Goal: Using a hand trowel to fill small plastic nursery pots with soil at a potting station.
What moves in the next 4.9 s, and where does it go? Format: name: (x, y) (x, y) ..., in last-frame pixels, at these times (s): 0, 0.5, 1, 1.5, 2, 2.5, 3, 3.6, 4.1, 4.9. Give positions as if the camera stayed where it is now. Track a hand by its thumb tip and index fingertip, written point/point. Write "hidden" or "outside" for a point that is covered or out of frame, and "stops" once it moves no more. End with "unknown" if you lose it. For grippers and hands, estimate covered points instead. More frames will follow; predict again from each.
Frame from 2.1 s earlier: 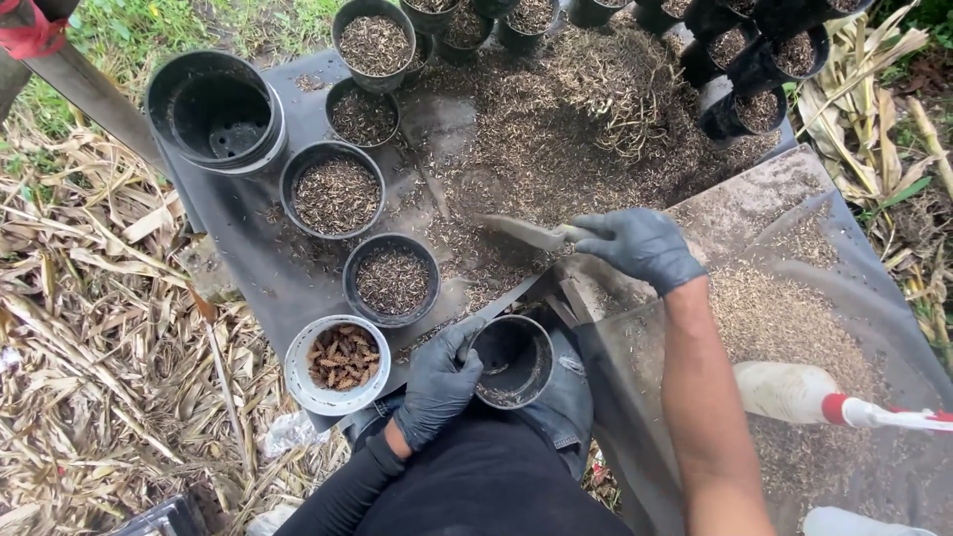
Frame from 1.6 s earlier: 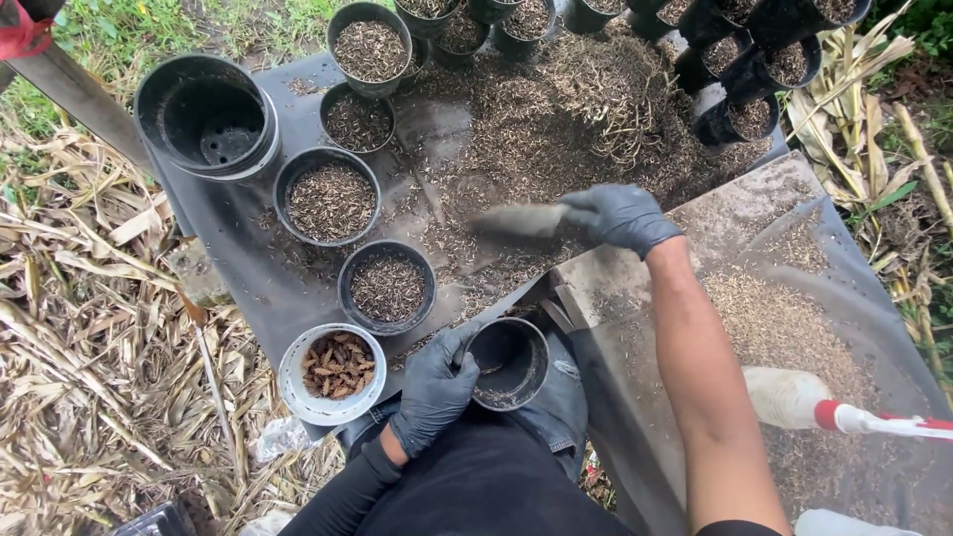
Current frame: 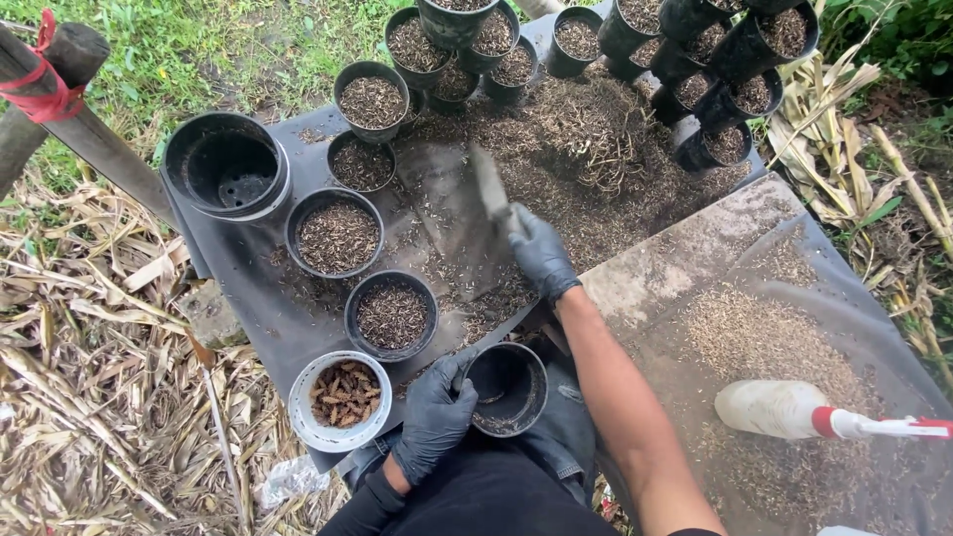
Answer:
hand trowel with gray and green handle: (499, 210) (464, 180) (520, 209) (515, 236) (549, 220) (553, 221) stops
small black plastic nursery pot: (505, 389) (495, 388) (496, 387) (502, 381) (510, 292) (487, 241) stops
left hand: (466, 385)/(477, 348) (456, 384)/(465, 350) (458, 384)/(467, 352) (464, 378)/(470, 343) (483, 310)/(465, 274) (476, 269)/(464, 251) (508, 289)/(441, 259) (546, 461)/(535, 468) (534, 475)/(517, 488) (526, 470)/(529, 470)
right hand: (509, 237)/(507, 205) (468, 200)/(469, 177) (522, 234)/(530, 202) (528, 246)/(526, 227) (563, 241)/(555, 215) (570, 244)/(566, 213) (591, 261)/(607, 243) (604, 217)/(579, 218) (591, 215)/(572, 213) (595, 215)/(575, 212)

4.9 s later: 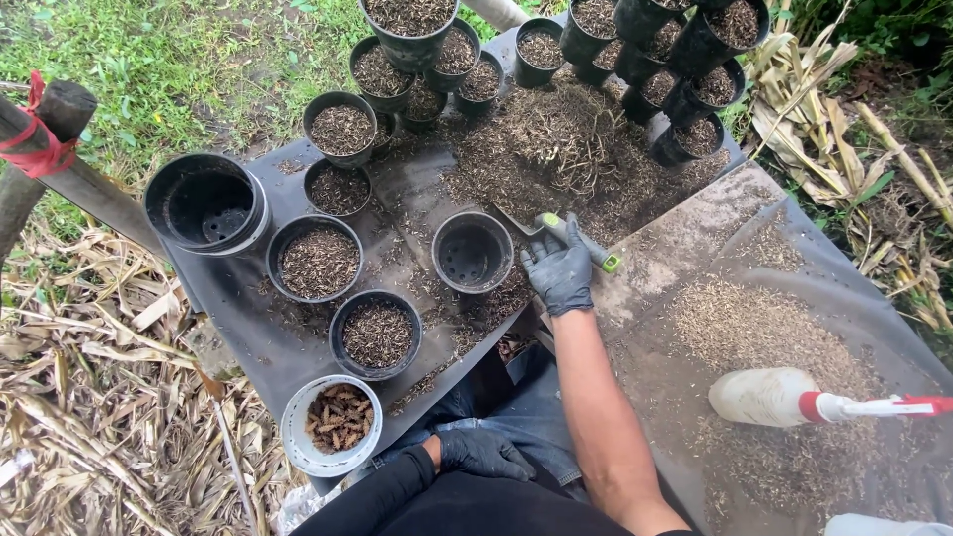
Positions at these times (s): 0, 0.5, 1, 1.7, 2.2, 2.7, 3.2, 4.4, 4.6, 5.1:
hand trowel with gray and green handle: (538, 223) (537, 225) (537, 224) (538, 223) (538, 224) (545, 224) (579, 246) (528, 253) (521, 251) (524, 245)
left hand: (526, 477)/(531, 477) (515, 489)/(521, 493) (516, 482)/(520, 487) (516, 477)/(519, 482) (517, 474)/(519, 479) (517, 467)/(521, 472) stops
right hand: (574, 217)/(555, 216) (571, 220)/(558, 212) (568, 221)/(558, 212) (568, 222)/(563, 210) (570, 223)/(568, 210) (576, 226)/(573, 213) (620, 251)/(612, 234) (551, 245)/(550, 236) (541, 242)/(542, 234) (530, 239)/(532, 238)

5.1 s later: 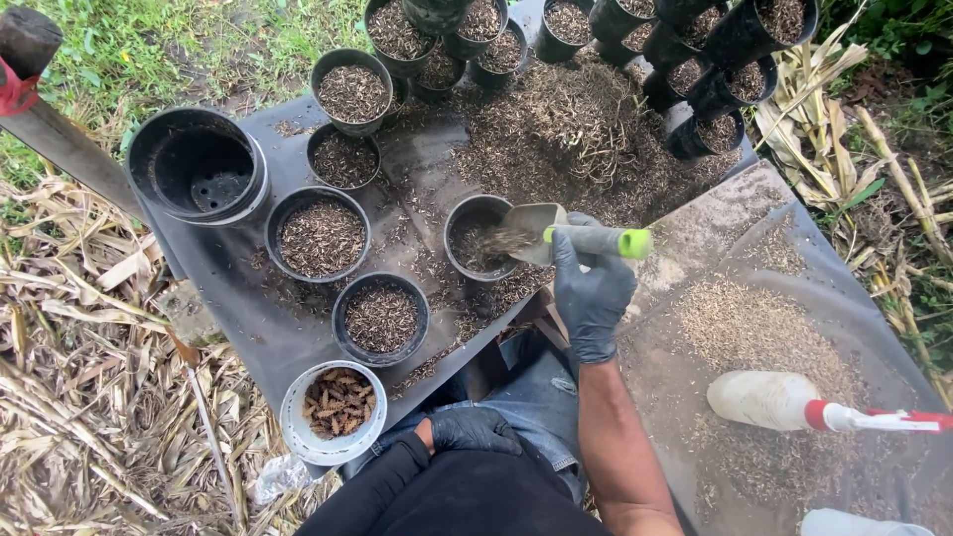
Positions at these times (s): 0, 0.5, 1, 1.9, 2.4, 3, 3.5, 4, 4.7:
hand trowel with gray and green handle: (551, 235) (526, 239) (639, 230) (535, 191) (555, 206) (593, 243) (565, 245) (572, 245) (555, 246)
right hand: (559, 229)/(560, 228) (524, 235)/(531, 227) (674, 233)/(653, 226) (558, 193)/(552, 195) (580, 217)/(584, 205) (630, 244)/(625, 228) (594, 237)/(592, 227) (594, 241)/(592, 238) (553, 241)/(565, 228)

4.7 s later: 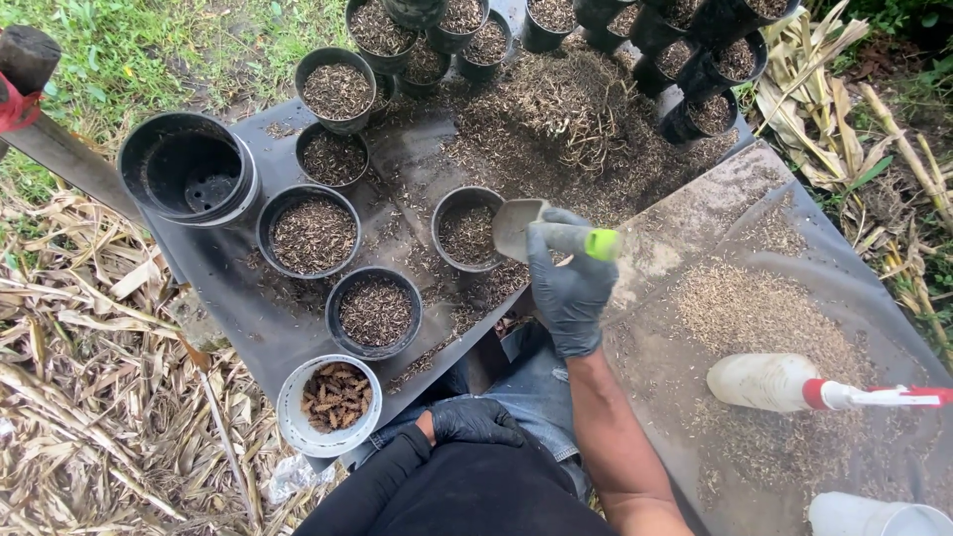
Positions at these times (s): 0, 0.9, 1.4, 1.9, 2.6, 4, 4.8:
hand trowel with gray and green handle: (538, 234) (566, 222) (535, 196) (577, 208) (538, 238) (558, 228) (557, 231)
left hand: (523, 442)/(522, 447) (521, 440)/(523, 447) (520, 439)/(532, 442) (518, 436)/(530, 434) (510, 438)/(525, 434) (464, 462)/(476, 475) (383, 405)/(364, 376)
right hand: (535, 229)/(548, 215) (573, 231)/(592, 218) (574, 193)/(561, 197) (600, 221)/(597, 207) (542, 244)/(549, 230) (597, 248)/(571, 249) (578, 250)/(568, 263)

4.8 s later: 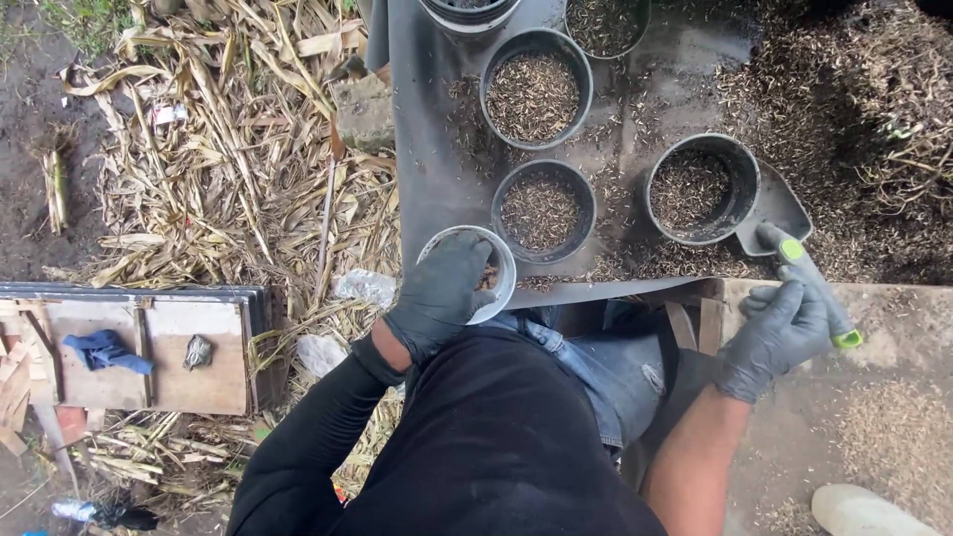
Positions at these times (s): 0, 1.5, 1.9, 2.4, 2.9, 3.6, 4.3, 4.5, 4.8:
small brown rhizome piece: hidden hidden hidden hidden hidden hidden (554, 297) (614, 304) (642, 302)
left hand: (493, 294)/(491, 259) (455, 258)/(472, 238) (448, 267)/(470, 250) (460, 261)/(464, 253) (456, 266)/(470, 249) (477, 262)/(476, 261) (556, 289)/(555, 305) (623, 307)/(618, 321) (643, 309)/(647, 306)
right hand: (797, 280)/(774, 286) (789, 281)/(773, 272) (789, 281)/(773, 273) (788, 282)/(772, 274) (790, 282)/(766, 284) (789, 282)/(768, 280) (712, 310)/(720, 297) (612, 322)/(621, 303) (653, 303)/(662, 292)

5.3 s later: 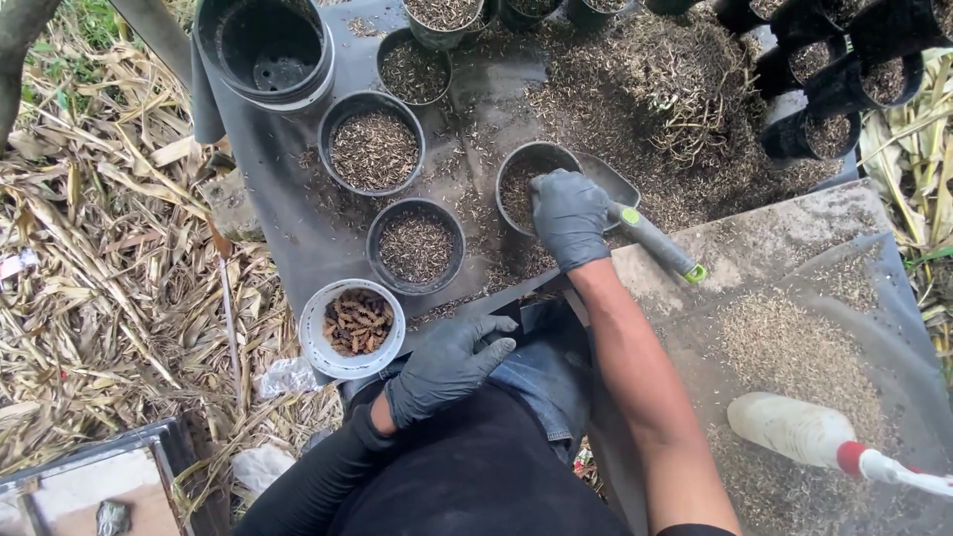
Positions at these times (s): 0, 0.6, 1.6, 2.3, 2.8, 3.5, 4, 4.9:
hand trowel with gray and green handle: (624, 213) (616, 210) (577, 120) (651, 196) (636, 228) (640, 227) (650, 226) (707, 225)
left hand: (513, 335)/(518, 322) (509, 348)/(517, 338) (521, 384)/(521, 385) (534, 351)/(539, 314) (538, 309)/(529, 234) (537, 311)/(524, 237) (537, 314)/(523, 243) (532, 316)/(518, 242)
right hand: (545, 197)/(539, 198) (590, 191)/(588, 180) (580, 123)/(580, 156) (661, 214)/(664, 219) (664, 263)/(675, 227) (670, 256)/(672, 221) (682, 256)/(699, 234) (714, 244)/(721, 238)

